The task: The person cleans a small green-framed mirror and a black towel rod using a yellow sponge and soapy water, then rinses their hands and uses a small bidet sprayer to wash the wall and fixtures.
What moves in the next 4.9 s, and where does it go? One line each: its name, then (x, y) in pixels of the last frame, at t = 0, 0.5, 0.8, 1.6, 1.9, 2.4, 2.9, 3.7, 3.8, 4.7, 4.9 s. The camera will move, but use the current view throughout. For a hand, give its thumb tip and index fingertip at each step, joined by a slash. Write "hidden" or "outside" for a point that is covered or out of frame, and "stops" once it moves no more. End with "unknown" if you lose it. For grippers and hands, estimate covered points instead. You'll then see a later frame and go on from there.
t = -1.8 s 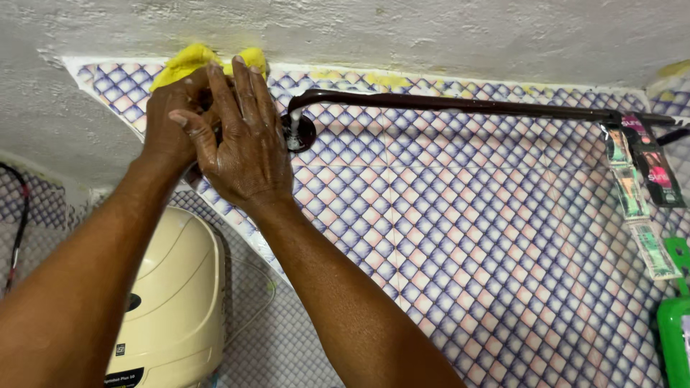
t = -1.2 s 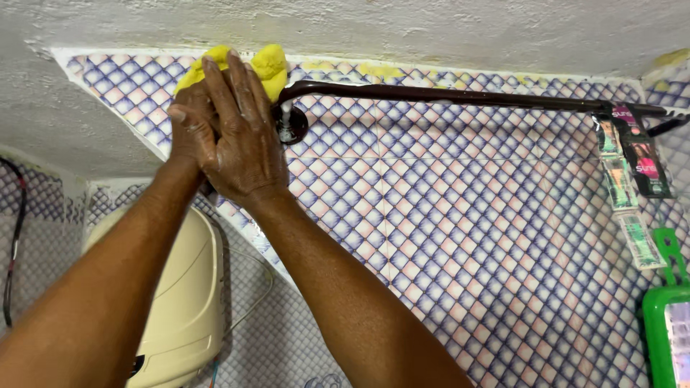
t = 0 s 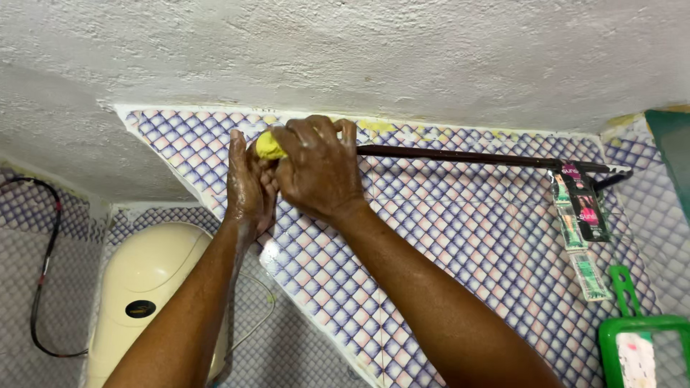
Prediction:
yellow sponge: (275, 144) hidden hidden (323, 119) (360, 128) (406, 133) (400, 135) (385, 136) (382, 134) (282, 147) (300, 158)
left hand: (236, 131)/(280, 134) (255, 122)/(274, 107) (237, 117)/(267, 106) (275, 116)/(303, 136) (314, 113)/(324, 130) (311, 110)/(303, 148) (299, 99)/(315, 135) (285, 92)/(316, 100) (270, 85)/(313, 96) (220, 127)/(264, 124) (275, 138)/(288, 135)
right hand: (283, 153)/(281, 134) (282, 154)/(285, 135) (265, 147)/(273, 137) (317, 146)/(291, 127) (377, 153)/(342, 125) (396, 150)/(370, 125) (380, 150)/(359, 124) (364, 151)/(355, 136) (363, 149)/(345, 126) (272, 176)/(256, 150) (304, 184)/(285, 178)

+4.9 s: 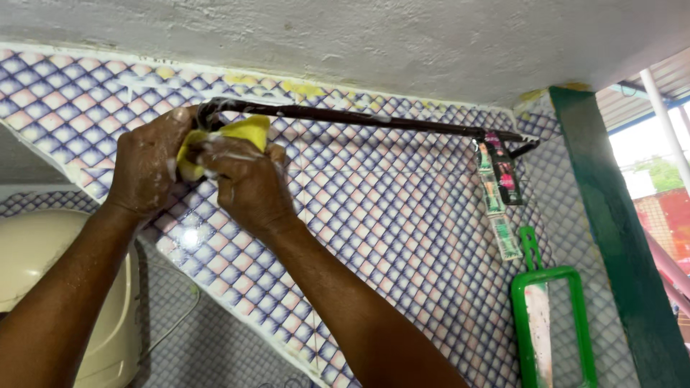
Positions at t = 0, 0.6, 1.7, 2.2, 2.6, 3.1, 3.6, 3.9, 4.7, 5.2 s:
yellow sponge: (224, 143) (264, 131) (303, 110) (310, 116) (305, 105) (362, 136) (312, 133) (195, 135) (356, 107) (398, 128)
left hand: (189, 118)/(207, 116) (237, 139)/(225, 117) (220, 92)/(236, 115) (255, 93)/(242, 134) (261, 80)/(246, 127) (281, 96)/(263, 120) (318, 109)/(312, 103) (336, 109)/(319, 80) (311, 102)/(294, 114) (309, 111)/(276, 128)
right hand: (231, 173)/(206, 167) (265, 153)/(243, 135) (301, 140)/(277, 104) (321, 152)/(289, 118) (312, 140)/(283, 108) (352, 165)/(353, 128) (324, 129)/(311, 116) (284, 138)/(259, 128) (358, 145)/(342, 113) (384, 147)/(365, 119)

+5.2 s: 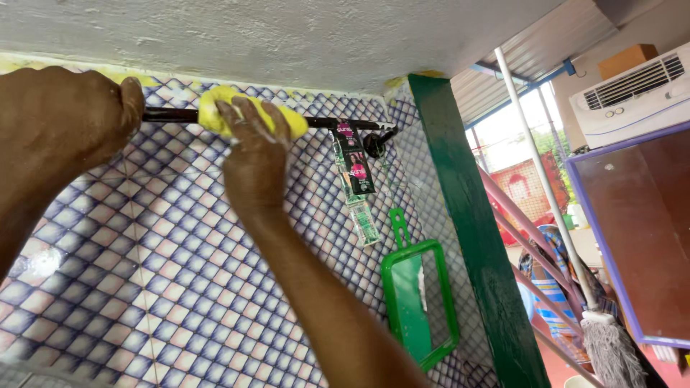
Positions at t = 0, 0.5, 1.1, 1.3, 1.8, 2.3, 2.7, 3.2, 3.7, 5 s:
yellow sponge: (251, 114) (215, 185) (199, 91) (111, 113) (149, 98) (191, 111) (195, 111) (135, 108) (209, 103) (140, 115)
left hand: (133, 97)/(95, 119) (164, 201)/(168, 151) (113, 138)/(103, 141) (86, 148)/(95, 142) (101, 140)/(82, 144) (119, 144)/(90, 115) (130, 143)/(94, 116) (118, 144)/(93, 131) (125, 155)/(81, 123) (83, 134)/(96, 155)
right hand: (238, 136)/(208, 105) (211, 213)/(188, 179) (146, 151)/(138, 136) (115, 152)/(106, 140) (118, 150)/(106, 125) (188, 155)/(171, 126) (177, 147)/(165, 143) (127, 165)/(125, 149) (157, 146)/(166, 141) (139, 160)/(127, 149)

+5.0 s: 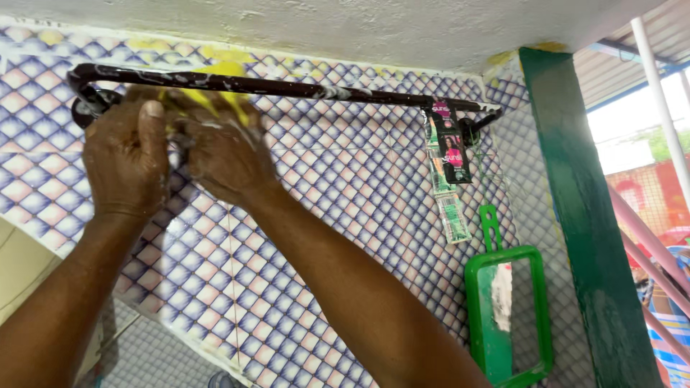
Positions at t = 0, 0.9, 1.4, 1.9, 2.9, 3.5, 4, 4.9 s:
yellow sponge: (207, 88) (324, 100) (264, 128) (369, 104) (315, 130) (355, 140) (352, 131) (252, 104)
left hand: (150, 100)/(163, 125) (202, 141)/(176, 95) (215, 138)/(208, 98) (262, 147)/(257, 105) (278, 153)/(279, 116) (277, 155)/(278, 118) (278, 159)/(275, 125) (177, 141)/(173, 113)
right hand: (203, 134)/(194, 123) (288, 134)/(288, 115) (273, 165)/(266, 132) (316, 125)/(331, 107) (297, 164)/(316, 125) (319, 169)/(344, 134) (315, 164)/(334, 128) (243, 141)/(235, 113)

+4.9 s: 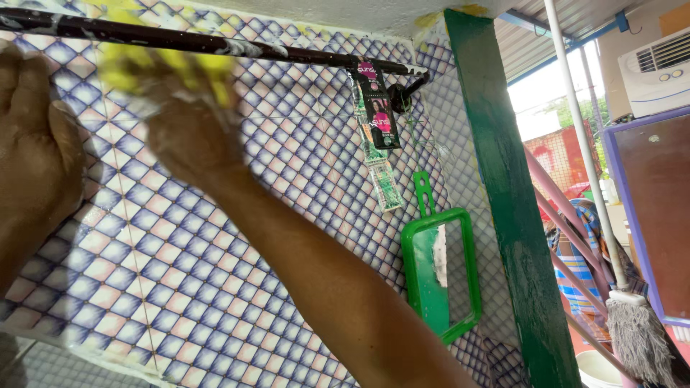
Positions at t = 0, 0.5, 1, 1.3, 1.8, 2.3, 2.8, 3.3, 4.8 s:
yellow sponge: (167, 65) (83, 33) (145, 75) (223, 56) (161, 74) (138, 136) (203, 33) (242, 97) outside
left hand: (56, 106)/(43, 68) (31, 105)/outside (18, 97)/(8, 51) (19, 111)/(7, 63) (7, 117)/outside (41, 127)/(32, 68) (49, 137)/(48, 85) (58, 144)/(47, 94) outside
right hand: (161, 111)/(146, 76) (48, 90)/(34, 57) (150, 119)/(128, 85) (169, 98)/(174, 65) (164, 116)/(159, 71) (145, 193)/(133, 137) (184, 95)/(190, 81) (191, 150)/(199, 100) outside

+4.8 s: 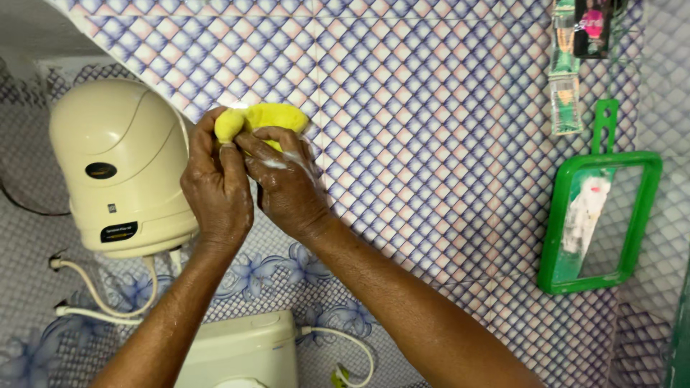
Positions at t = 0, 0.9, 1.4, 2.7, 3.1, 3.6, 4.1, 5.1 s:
yellow sponge: (259, 123) (4, 281) outside hidden hidden hidden hidden hidden
left hand: (224, 143)/(221, 116) (0, 281)/(9, 242) outside unknown
right hand: (256, 172)/(236, 153) (46, 296)/(24, 284) outside unknown

